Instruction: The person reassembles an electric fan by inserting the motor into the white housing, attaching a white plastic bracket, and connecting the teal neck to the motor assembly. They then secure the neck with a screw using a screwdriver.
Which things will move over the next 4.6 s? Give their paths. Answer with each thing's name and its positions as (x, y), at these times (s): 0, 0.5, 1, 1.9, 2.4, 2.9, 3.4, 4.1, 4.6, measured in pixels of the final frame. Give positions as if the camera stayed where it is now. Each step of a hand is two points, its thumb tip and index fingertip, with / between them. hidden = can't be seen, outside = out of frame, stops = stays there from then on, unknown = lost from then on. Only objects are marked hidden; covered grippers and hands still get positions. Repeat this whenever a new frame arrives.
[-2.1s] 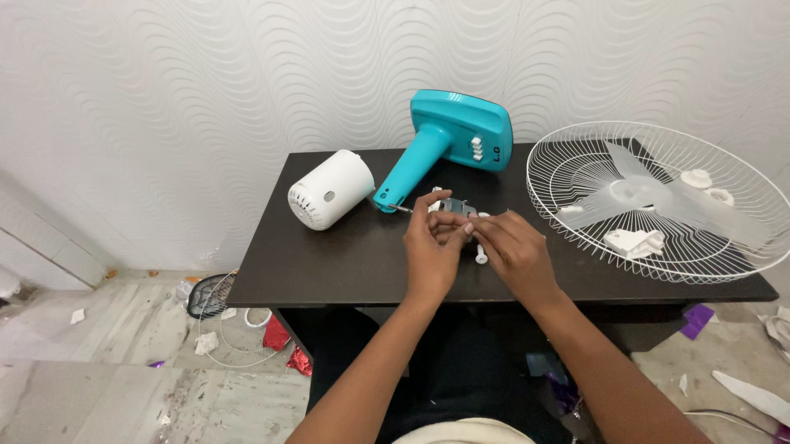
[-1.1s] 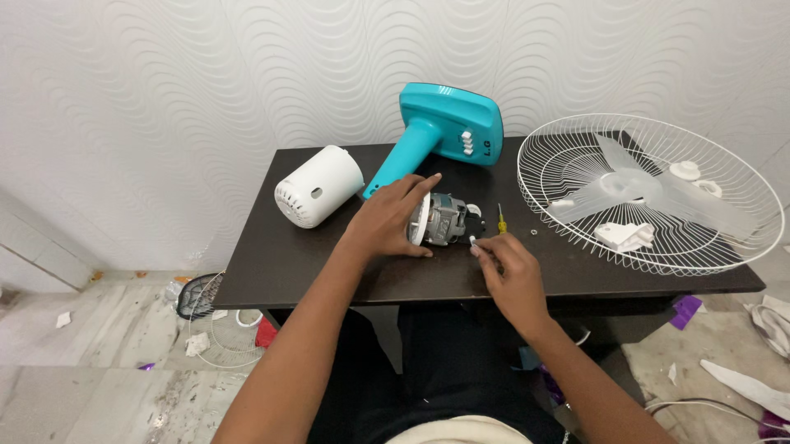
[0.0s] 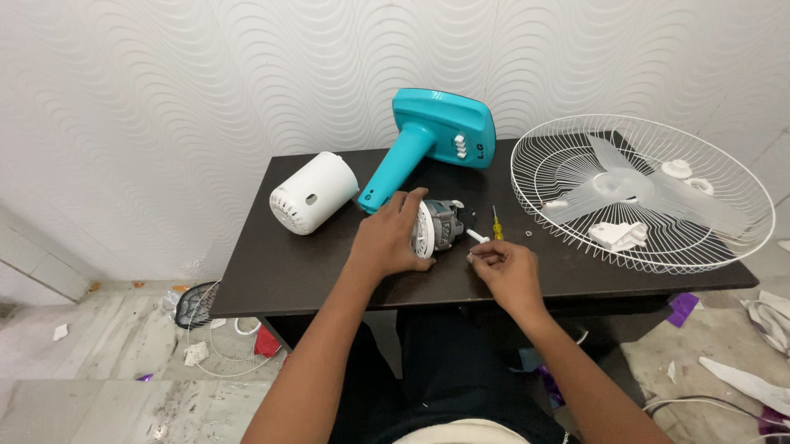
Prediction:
grey fan motor with white end plate: (439, 226) (428, 218) (428, 220) (430, 223) (429, 221) (424, 217) stops
yellow-handled screwdriver: (497, 227) (497, 227) (497, 227) hidden hidden (488, 235) (486, 244) (475, 236) (476, 237)
small metal screw: (470, 253) (462, 230) (462, 222) hidden hidden hidden hidden hidden hidden
left hand: (428, 266)/(421, 192) (439, 255)/(397, 203) (440, 258)/(401, 205) (440, 262)/(404, 207) (439, 259)/(402, 206) stops
right hand: (471, 258)/(473, 251) (462, 238)/(464, 231) (464, 227)/(466, 221) (464, 226)/(474, 221) (466, 232)/(475, 219) (497, 248)/(502, 232) (485, 251)/(482, 233) (474, 243)/(473, 226) (473, 239)/(476, 228)

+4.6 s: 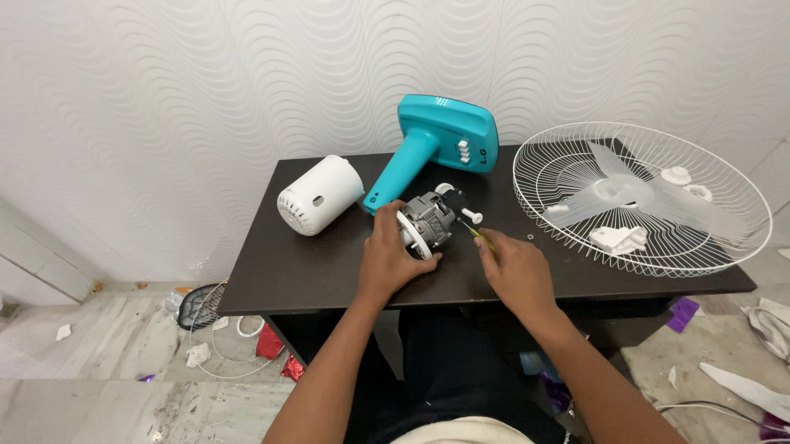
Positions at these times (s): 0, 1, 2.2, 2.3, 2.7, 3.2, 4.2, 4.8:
right hand: (478, 241)/(480, 230) (481, 240)/(491, 238) (479, 239)/(488, 236) (478, 238)/(491, 236) (476, 238)/(495, 241) (477, 239)/(497, 239) (476, 238)/(495, 244) (477, 244)/(490, 240)

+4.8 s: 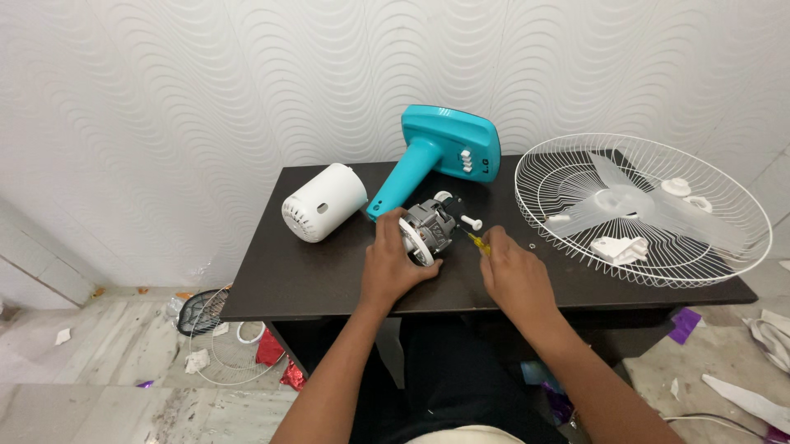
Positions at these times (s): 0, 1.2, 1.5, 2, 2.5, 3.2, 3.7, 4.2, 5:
yellow-handled screwdriver: (479, 242) (492, 211) (484, 207) (483, 210) (483, 211) (478, 213) (479, 212) (481, 208) (464, 203)
right hand: (480, 251)/(492, 248) (495, 216)/(498, 207) (492, 216)/(493, 207) (489, 217)/(491, 208) (489, 220)/(491, 208) (483, 217)/(495, 222) (479, 220)/(495, 222) (480, 217)/(496, 208) (467, 211)/(489, 210)

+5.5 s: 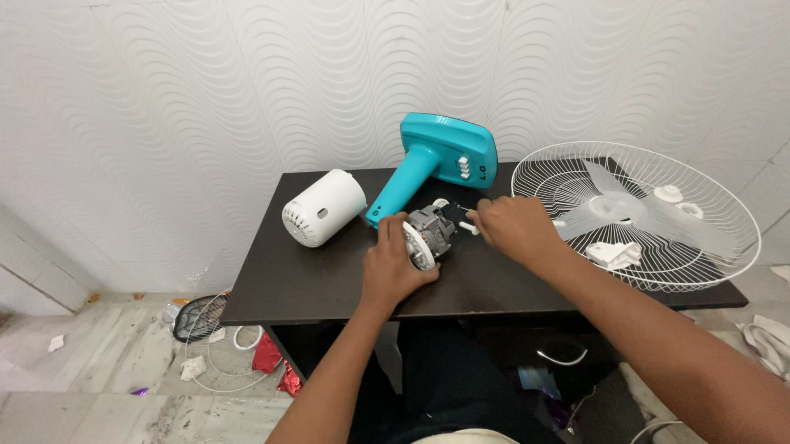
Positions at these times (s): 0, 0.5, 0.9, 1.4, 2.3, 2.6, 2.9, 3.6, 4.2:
grey fan motor with white end plate: (428, 233) (442, 235) (440, 243) (440, 243) (439, 245) (438, 246) (438, 246) (444, 231) (439, 237)
yellow-handled screwdriver: (467, 210) (488, 230) (489, 227) (495, 230) (478, 227) (494, 233) (478, 228) (496, 275) (481, 267)
left hand: (437, 266)/(406, 214) (449, 258)/(422, 209) (465, 240)/(455, 210) (466, 239)/(462, 216) (462, 242)/(460, 218) (463, 244)/(460, 219) (461, 243)/(459, 220) (460, 248)/(438, 193) (433, 272)/(433, 210)
right hand: (472, 219)/(495, 220) (491, 238)/(492, 222) (489, 234)/(491, 224) (487, 231)/(494, 228) (482, 233)/(497, 240) (487, 239)/(492, 230) (482, 234)/(493, 244) (488, 277)/(490, 264) (473, 270)/(477, 260)

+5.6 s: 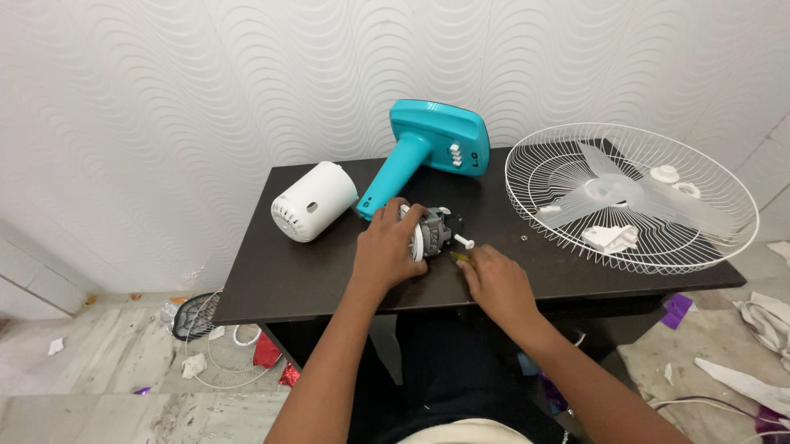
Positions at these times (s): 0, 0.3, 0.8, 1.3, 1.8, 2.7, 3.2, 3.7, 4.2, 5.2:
grey fan motor with white end plate: (431, 234) (431, 234) (431, 235) (431, 234) (431, 235) (427, 231) (420, 235) (428, 234) (443, 248) (452, 237)
yellow-handled screwdriver: (460, 258) (478, 258) (475, 258) (475, 260) (472, 258) (499, 227) (485, 235) stops
left hand: (421, 266)/(424, 215) (420, 266)/(425, 215) (421, 266)/(425, 215) (421, 267)/(424, 215) (422, 267)/(424, 216) (335, 212)/(312, 189) (410, 270)/(392, 212) (387, 248)/(399, 227) (378, 240)/(384, 227) (405, 260)/(402, 244)
right hand: (461, 263)/(471, 262) (475, 263)/(480, 256) (473, 263)/(478, 255) (475, 265)/(483, 258) (470, 262)/(484, 260) (501, 241)/(510, 228) (468, 260)/(476, 242) (428, 273)/(450, 247) (464, 237)/(456, 221) (445, 241)/(479, 218)

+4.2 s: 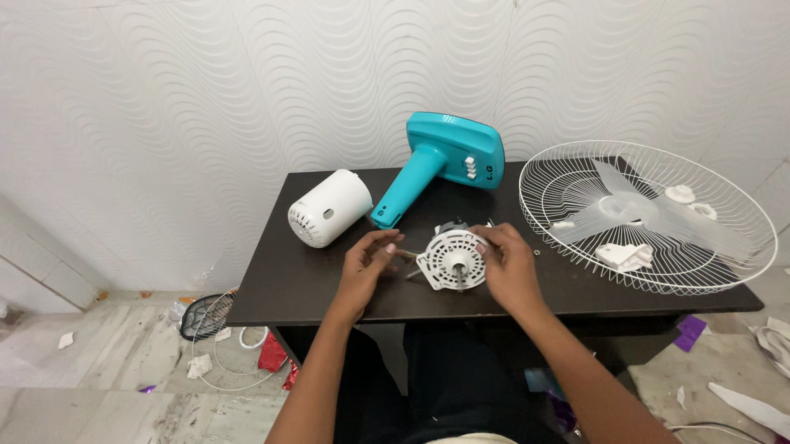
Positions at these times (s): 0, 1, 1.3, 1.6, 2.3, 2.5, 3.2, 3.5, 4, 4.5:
grey fan motor with white end plate: (454, 255) (464, 245) (453, 253) (441, 249) (432, 239) (436, 240) (446, 237) (447, 238) (473, 217) (469, 210)
white cylindrical motor housing: (330, 208) (330, 208) (330, 208) (330, 208) (330, 208) (330, 208) (329, 206) (315, 200) (359, 223) (395, 230)
left hand: (392, 245)/(398, 233) (418, 266)/(415, 250) (407, 250)/(403, 232) (408, 239)/(411, 224) (426, 270)/(414, 227) (432, 271)/(417, 228) (347, 245)/(311, 191) (327, 222)/(269, 197) (312, 231)/(335, 221) (354, 235)/(375, 220)
right hand: (478, 245)/(470, 229) (459, 248)/(492, 227) (456, 264)/(478, 223) (449, 277)/(454, 212) (438, 282)/(473, 193) (433, 269)/(453, 205) (450, 252)/(468, 202) (450, 252)/(470, 199) (481, 228)/(504, 179) (476, 228)/(493, 168)

